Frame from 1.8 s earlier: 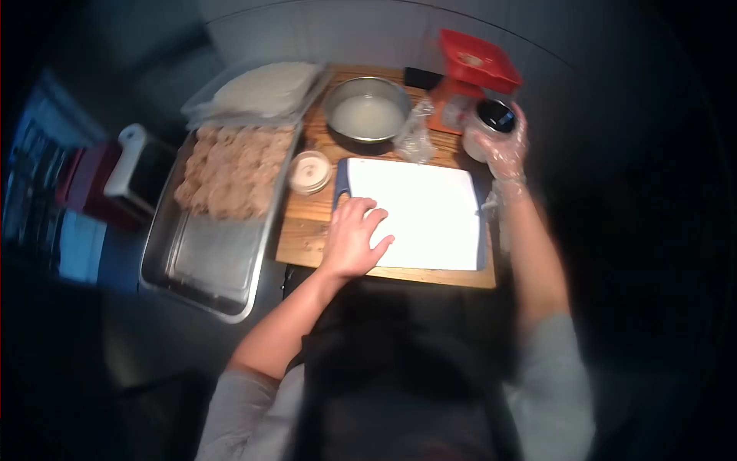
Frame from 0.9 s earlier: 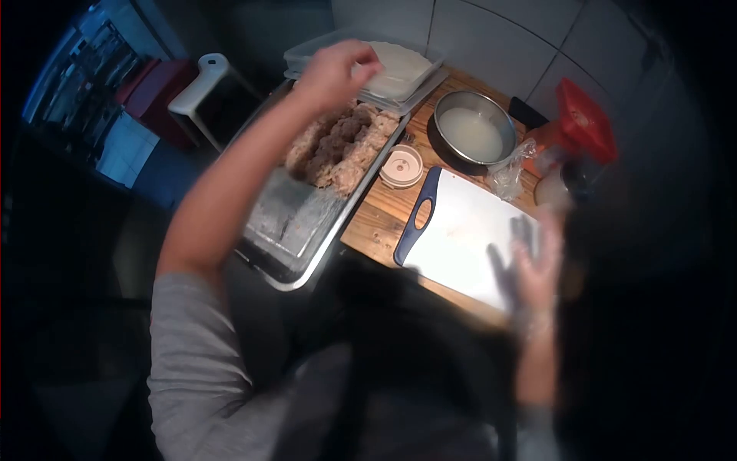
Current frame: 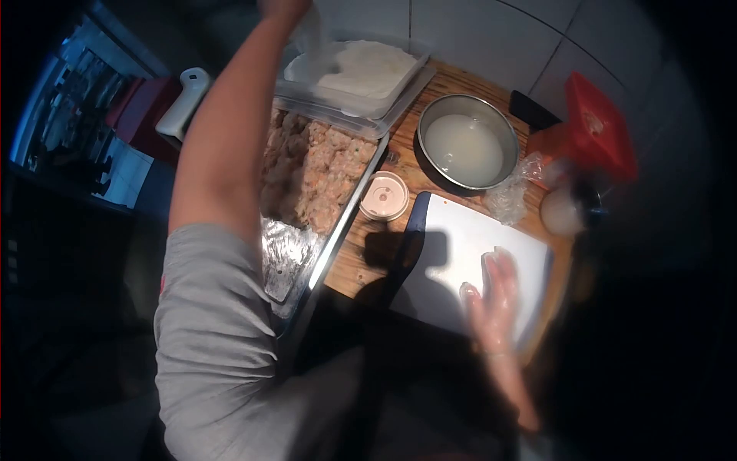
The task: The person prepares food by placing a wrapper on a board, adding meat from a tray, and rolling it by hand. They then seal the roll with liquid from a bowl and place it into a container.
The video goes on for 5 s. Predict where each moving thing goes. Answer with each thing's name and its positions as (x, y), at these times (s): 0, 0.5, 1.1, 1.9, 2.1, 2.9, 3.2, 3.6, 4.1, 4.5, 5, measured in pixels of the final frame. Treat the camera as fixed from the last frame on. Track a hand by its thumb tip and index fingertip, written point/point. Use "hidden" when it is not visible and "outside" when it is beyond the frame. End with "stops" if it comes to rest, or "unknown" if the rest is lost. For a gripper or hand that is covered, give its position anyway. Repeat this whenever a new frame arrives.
thin white spring roll wrapper: (319, 48) (467, 144) (522, 261) (476, 274) (473, 271) (482, 268) stops
portion of minced meat filling: (321, 216) (321, 216) (321, 216) (321, 216) (321, 216) (321, 216) (319, 219) (315, 224) (311, 230) (297, 250) (252, 286)
left hand: outside (550, 70)/(546, 39) (464, 219)/(452, 203) (444, 258)/(446, 240) (429, 253)/(433, 240) (430, 285)/(442, 255) (432, 283)/(444, 257) (448, 287)/(458, 262) (428, 287)/(440, 263) (431, 283)/(441, 260) (421, 286)/(440, 262)
right hand: (472, 288)/(488, 260) (503, 279)/(566, 212) (618, 287)/(614, 266) (526, 293)/(534, 262) (526, 292)/(536, 264) (328, 260)/(318, 212) (321, 224)/(324, 208) (301, 251)/(314, 234) (312, 217)/(317, 207) (299, 207)/(301, 206) (252, 293)/(255, 275)

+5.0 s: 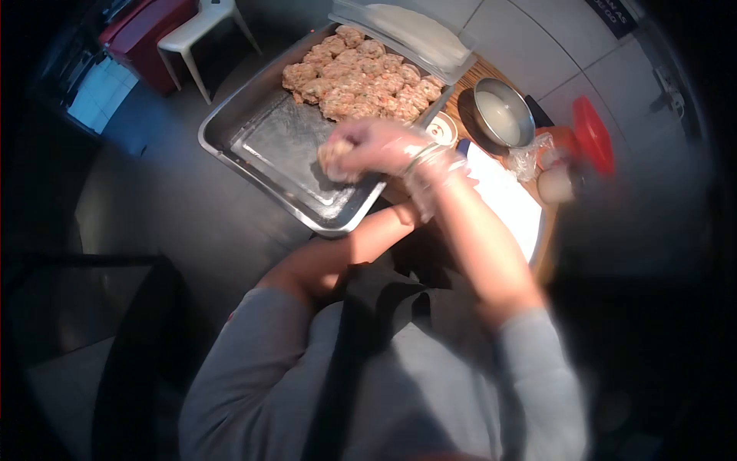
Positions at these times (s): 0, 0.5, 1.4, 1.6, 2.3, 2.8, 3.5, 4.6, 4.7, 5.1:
portion of minced meat filling: (339, 159) (566, 188) (505, 242) (503, 240) (505, 240) (519, 248) (509, 244) (489, 223) (496, 225) (485, 225)
left hand: (464, 207)/(478, 193) (449, 209)/(466, 190) (490, 241)/(497, 234) (479, 229)/(491, 219) (476, 235)/(499, 207) (507, 253)/(515, 240) (520, 257)/(521, 252) (474, 228)/(492, 200) (474, 226)/(494, 206) (474, 219)/(479, 209)
right hand: (337, 165)/(330, 156) (555, 206)/(571, 181) (504, 249)/(508, 240) (510, 249)/(515, 236) (517, 252)/(527, 240) (525, 261)/(530, 250) (527, 259)/(532, 255) (491, 237)/(498, 224) (502, 243)/(510, 227) (493, 231)/(493, 225)

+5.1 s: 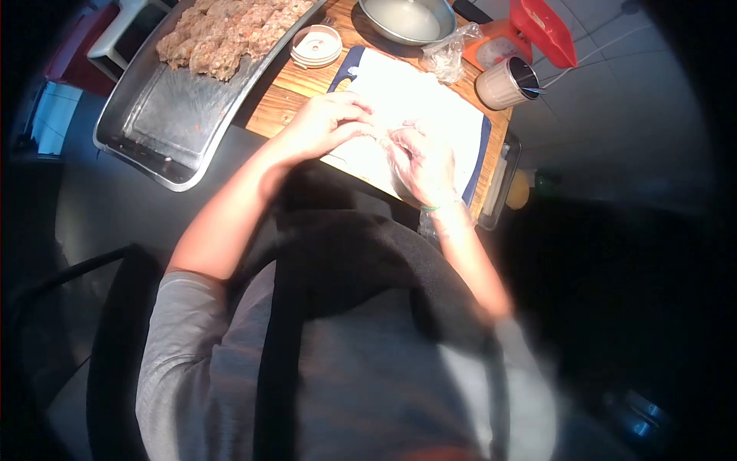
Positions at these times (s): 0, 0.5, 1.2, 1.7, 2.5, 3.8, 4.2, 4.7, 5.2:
thin white spring roll wrapper: (403, 114) (403, 114) (403, 114) (403, 114) (403, 114) (407, 127) (411, 132) (417, 122) (419, 115)
portion of minced meat filling: (381, 137) (372, 128) (384, 136) (404, 141) (414, 150) (402, 166) (402, 166) hidden hidden
left hand: (366, 133)/(372, 119) (359, 129)/(376, 99) (375, 138)/(390, 100) (398, 148)/(408, 103) (440, 170)/(452, 153) (362, 179)/(383, 138) (378, 163)/(387, 151) (398, 98)/(396, 84) (418, 133)/(421, 118)
right hand: (393, 143)/(393, 136) (371, 141)/(382, 131) (395, 148)/(404, 132) (423, 162)/(428, 140) (453, 184)/(462, 159) (433, 201)/(440, 176) (420, 222)/(437, 198) (440, 160)/(461, 144) (429, 148)/(435, 125)

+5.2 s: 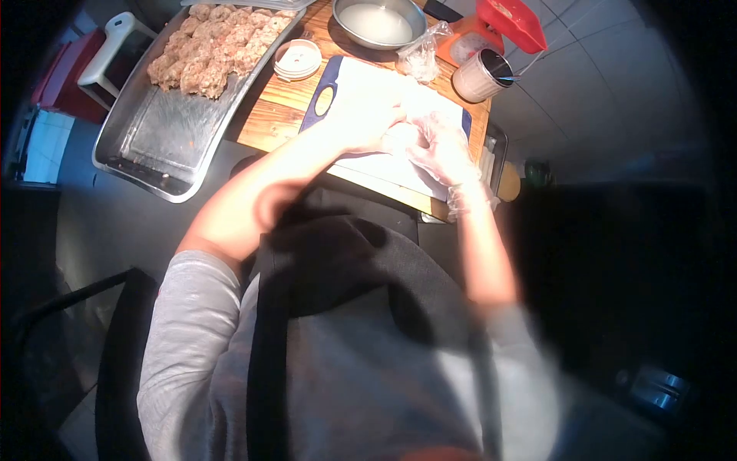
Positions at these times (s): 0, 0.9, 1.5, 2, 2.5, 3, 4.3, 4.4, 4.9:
thin white spring roll wrapper: (401, 116) (380, 122) (390, 125) (394, 129) (395, 130) (396, 132) (397, 133) (394, 131) (391, 145)
left hand: (399, 131)/(401, 117) (373, 100)/(388, 92) (385, 95)/(403, 86) (405, 105)/(422, 99) (404, 104)/(423, 97) (405, 104)/(422, 96) (408, 101)/(422, 93) (414, 96)/(426, 85) (380, 169)/(386, 144)
right hand: (411, 144)/(415, 122) (367, 158)/(375, 149) (363, 159)/(365, 135) (405, 171)/(409, 154) (394, 173)/(392, 144) (430, 181)/(434, 148) (337, 168)/(338, 141) (357, 168)/(358, 139) (406, 185)/(411, 164)

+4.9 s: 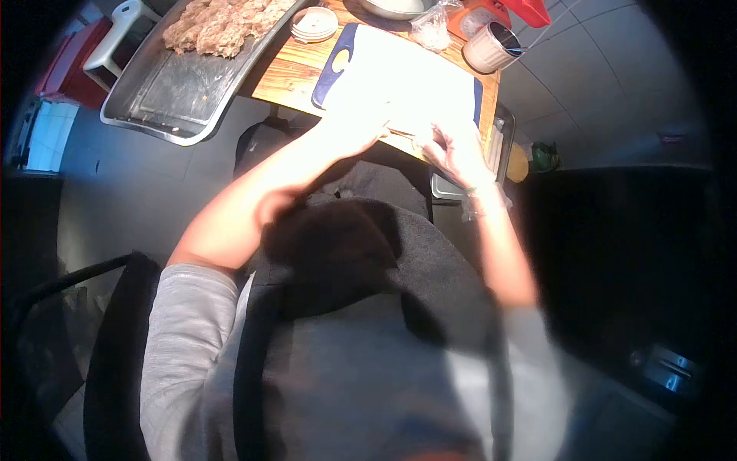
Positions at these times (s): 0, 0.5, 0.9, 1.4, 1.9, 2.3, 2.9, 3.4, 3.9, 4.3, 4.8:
thin white spring roll wrapper: (408, 100) (396, 97) (395, 94) (399, 89) (404, 83) (403, 82) (395, 75) (391, 74) (389, 70) (394, 72) (393, 75)
left hand: (396, 122)/(402, 99) (348, 120)/(352, 106) (361, 114)/(368, 93) (382, 103)/(389, 91) (391, 100)/(392, 85) (395, 102)/(399, 84) (396, 109)/(402, 81) (391, 112)/(397, 86) (391, 117)/(394, 101) (394, 112)/(398, 95) (395, 115)/(401, 94)
right hand: (422, 140)/(427, 121) (428, 143)/(432, 130) (410, 131)/(409, 116) (411, 124)/(412, 110) (419, 112)/(417, 103) (418, 101)/(415, 91) outside outside (377, 72)/(364, 56) (423, 84)/(409, 67) (399, 72)/(389, 59)

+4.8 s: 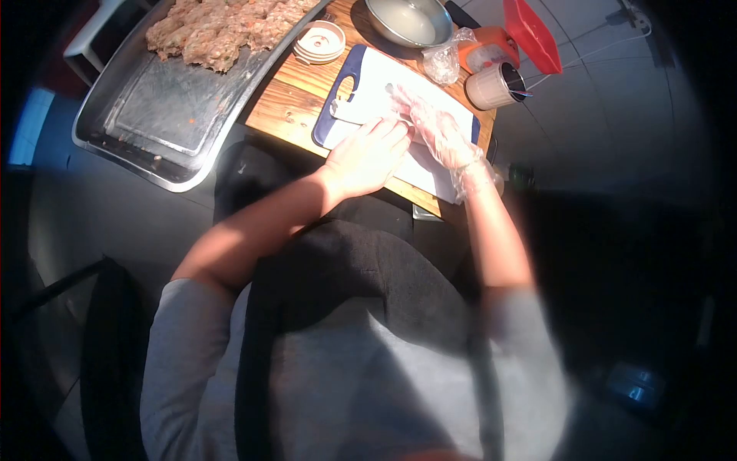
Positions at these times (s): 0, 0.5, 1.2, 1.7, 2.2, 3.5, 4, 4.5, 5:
thin white spring roll wrapper: (402, 116) (402, 115) (409, 128) (403, 119) (407, 104) (487, 84) (477, 129) (486, 97) (479, 103)
left hand: (399, 159)/(407, 136) (397, 156)/(407, 130) (400, 144)/(402, 126) (368, 112)/(366, 96) (385, 102)/(387, 84) (555, 116)/(531, 106) (526, 136)/(528, 110) (513, 134)/(521, 108) (496, 126)/(509, 111)
right hand: (410, 115)/(398, 95) (428, 136)/(415, 116) (428, 156)/(430, 131) (427, 135)/(426, 127) (428, 115)/(426, 113) (423, 142)/(423, 123) (536, 118)/(533, 99) (523, 104)/(528, 82) (486, 151)/(505, 113)

